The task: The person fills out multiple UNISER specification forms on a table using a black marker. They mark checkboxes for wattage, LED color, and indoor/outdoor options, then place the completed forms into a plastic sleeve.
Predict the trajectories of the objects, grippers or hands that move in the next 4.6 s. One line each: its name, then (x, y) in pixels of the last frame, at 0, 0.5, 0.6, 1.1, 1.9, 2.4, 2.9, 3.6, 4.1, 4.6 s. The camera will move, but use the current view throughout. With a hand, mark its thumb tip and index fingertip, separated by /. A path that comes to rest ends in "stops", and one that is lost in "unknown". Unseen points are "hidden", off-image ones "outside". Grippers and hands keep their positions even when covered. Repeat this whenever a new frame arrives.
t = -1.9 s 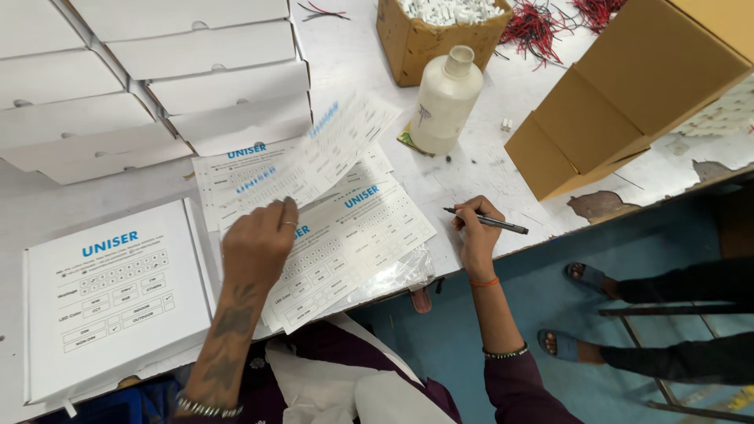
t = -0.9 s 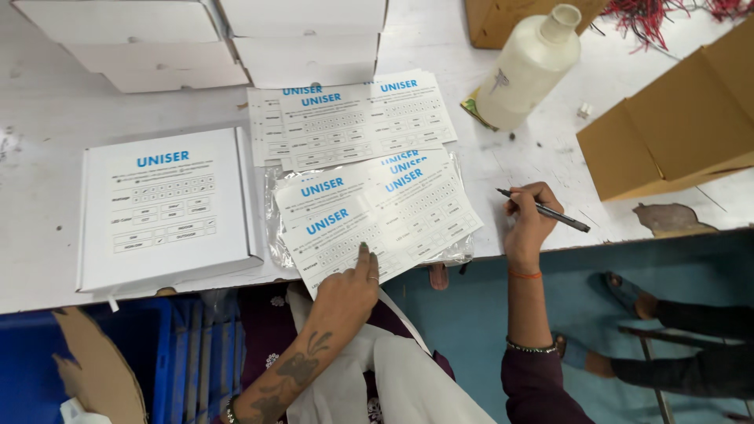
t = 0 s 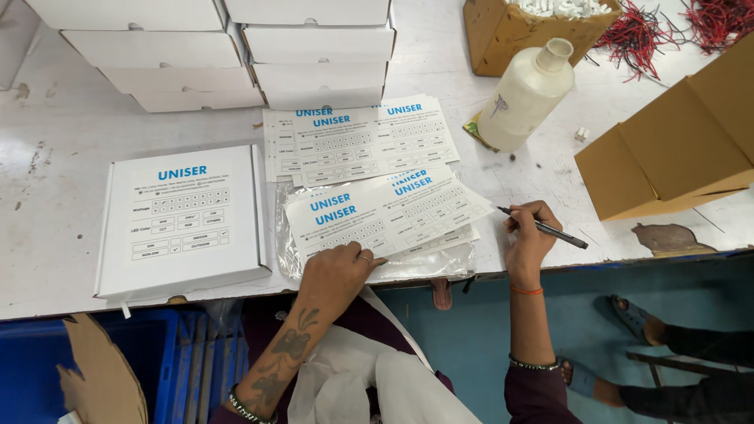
black marker pen: (543, 228) (540, 228) (539, 228) (540, 227) (467, 257) (468, 270) (404, 298) (463, 280) (460, 286) (463, 288)
UNISER double form sheet: (389, 219) (387, 204) (384, 199) (377, 186) (328, 104) (317, 112) (327, 104) (328, 103) (273, 104) (371, 161)
UNISER double form sheet: (379, 205) (379, 201) (378, 195) (365, 179) (323, 107) (313, 114) (322, 107) (322, 108) (289, 121) (342, 172)
small UNISER form label: hidden hidden hidden hidden hidden (460, 222) (452, 224) (408, 216) (407, 231) (410, 231)
left hand: (379, 264)/(362, 263) (355, 241)/(356, 244) (351, 235)/(348, 239) (331, 211)/(326, 212) (282, 178)/(276, 183) (280, 183)/(274, 187) (285, 186)/(281, 190) (285, 190)/(280, 192) (302, 211)/(303, 203) (324, 224)/(334, 208)
right hand: (517, 211)/(515, 213) (516, 209)/(512, 213) (515, 209)/(511, 214) (516, 210)/(512, 213) (457, 236)/(444, 211) (461, 271)/(449, 239) (380, 290)/(379, 262) (449, 252)/(446, 236) (446, 265)/(442, 253) (447, 269)/(443, 257)

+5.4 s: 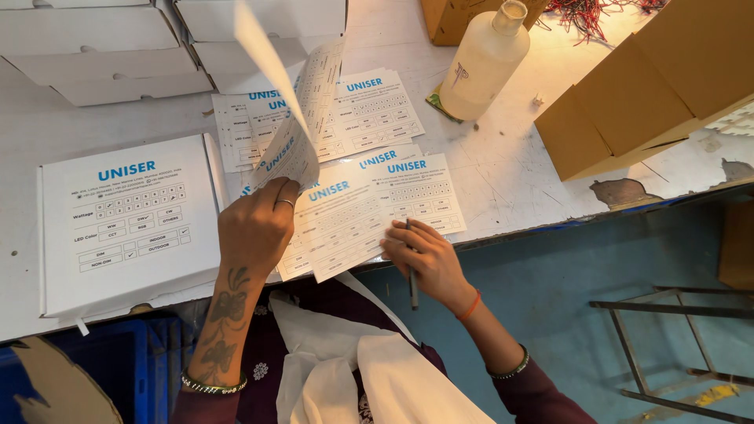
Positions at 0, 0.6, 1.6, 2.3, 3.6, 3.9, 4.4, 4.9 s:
black marker pen: (411, 266) (418, 266) (519, 286) (415, 253) (422, 256) (428, 252) (436, 188) (452, 185)
UNISER double form sheet: (283, 100) (331, 157) (357, 184) hidden hidden hidden hidden hidden
UNISER double form sheet: (302, 127) (302, 157) (313, 166) (322, 174) stops
UNISER double form sheet: (379, 216) (388, 222) (472, 230) (374, 205) (360, 214) stops
left hand: (282, 199)/(288, 185) (303, 206)/(311, 194) (319, 225)/(325, 216) (353, 265)/(342, 255) (359, 254)/(356, 238) (367, 243)/(364, 230) (379, 240)/(375, 223) (378, 240)/(376, 224)
right hand: (387, 256)/(383, 243) (391, 268)/(395, 233) (498, 243)/(490, 228) (399, 243)/(386, 220) (393, 253)/(394, 236) (399, 242)/(400, 222) (408, 186)/(404, 187) (419, 179)/(417, 177)

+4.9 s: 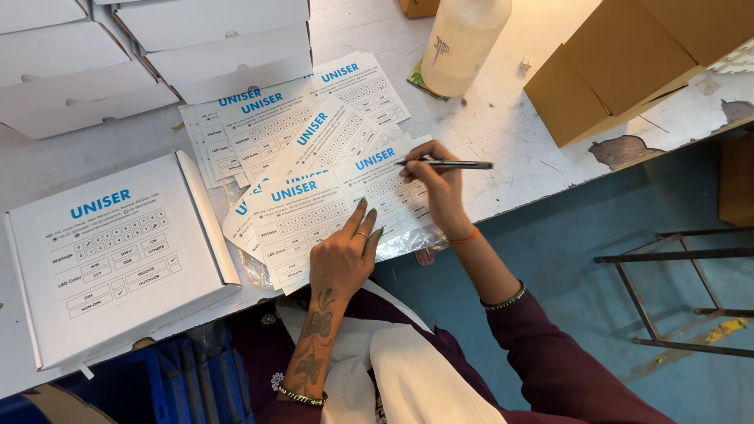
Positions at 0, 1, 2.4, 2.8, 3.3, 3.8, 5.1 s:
black marker pen: (445, 165) (419, 172) (467, 172) (466, 170) (462, 169) (466, 169) (484, 199)
right hand: (411, 164)/(409, 162) (388, 185)/(391, 185) (434, 172)/(438, 178) (432, 170)/(437, 177) (429, 171)/(434, 176) (435, 168)/(439, 174) (450, 197)/(455, 204)

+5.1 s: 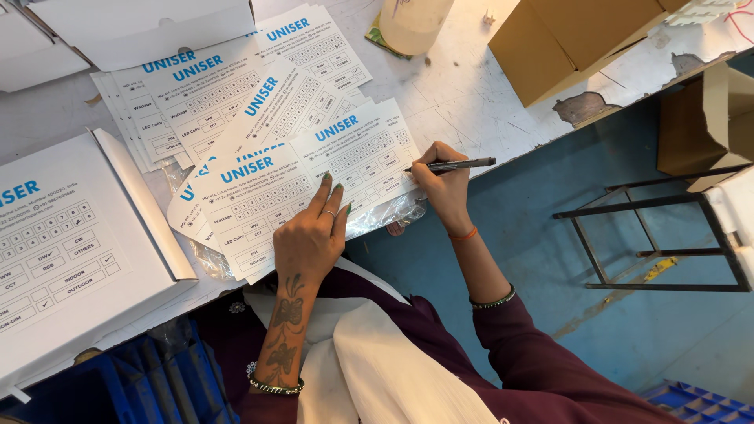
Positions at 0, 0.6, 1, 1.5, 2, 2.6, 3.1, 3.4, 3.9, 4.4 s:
black marker pen: (451, 165) (448, 163) (420, 153) (417, 154) (430, 151) (423, 177) (425, 185) stops
left hand: (344, 208)/(338, 191) (343, 208)/(337, 191) (345, 207)/(339, 190) (347, 208)/(341, 191) (346, 206)/(340, 189) (334, 208)/(338, 187) (328, 209)/(338, 187) stops
right hand: (418, 164)/(422, 171) (415, 162)/(422, 169) (390, 158)/(393, 162) (384, 159)/(388, 162) (396, 152)/(397, 156) (388, 184)/(393, 188) (395, 193)/(398, 197) stops

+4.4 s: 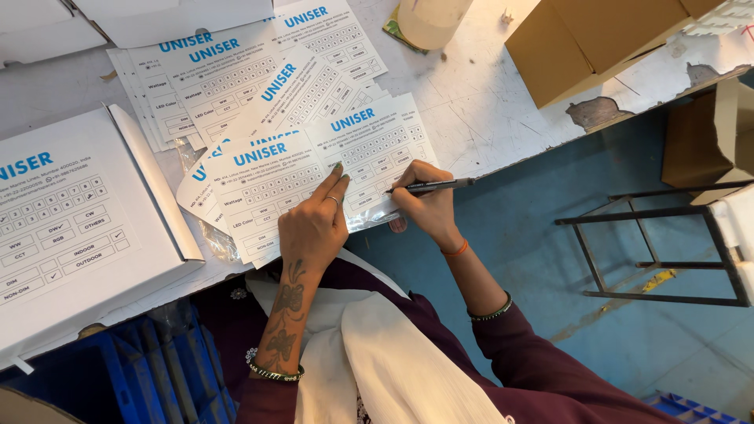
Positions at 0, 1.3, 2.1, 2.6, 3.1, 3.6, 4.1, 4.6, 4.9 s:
black marker pen: (431, 186) (416, 164) (418, 164) (398, 187) (388, 194) (396, 183) (383, 156) (385, 153) (405, 129)
left hand: (334, 200)/(346, 179) (335, 213)/(300, 196) stops
right hand: (402, 188)/(404, 192) (387, 172)/(387, 173) (386, 172)/(389, 174) (369, 196)/(368, 196) (357, 207)/(358, 203) (364, 191)/(363, 192) (352, 166)/(355, 166) (352, 163)/(356, 164) (370, 135)/(373, 140)

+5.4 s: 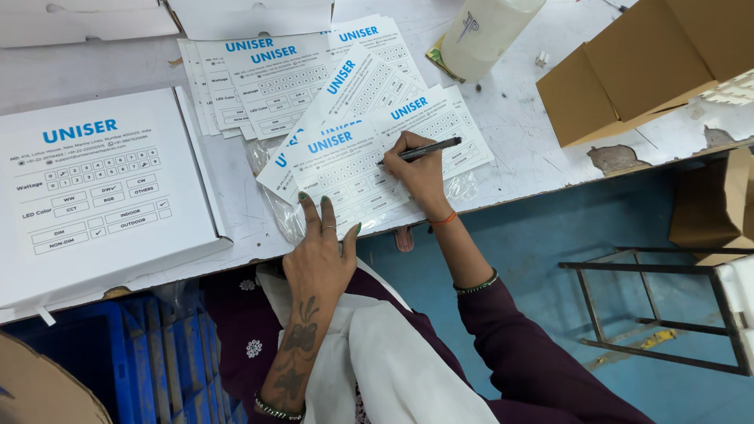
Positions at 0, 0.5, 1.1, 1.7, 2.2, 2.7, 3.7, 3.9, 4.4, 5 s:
black marker pen: (419, 151) (420, 151) (380, 154) (374, 158) (402, 150) (369, 239) (597, 210) (647, 173) hidden hidden
left hand: (355, 226)/(323, 201) (355, 226)/(324, 201) (356, 224)/(326, 199) (359, 224)/(329, 199) (354, 222)/(322, 190) (294, 302)/(267, 188) (346, 242)/(340, 193) (338, 227)/(336, 190) (277, 231)/(246, 203) (334, 204)/(282, 168)
right hand: (386, 155)/(393, 162) (388, 154)/(395, 161) (345, 157)/(350, 162) (341, 169)/(342, 167) (365, 148)/(362, 144) (343, 246)/(343, 247) (601, 194)/(573, 198) (651, 147)/(627, 163) (607, 138)/(599, 142) (437, 151)/(474, 107)

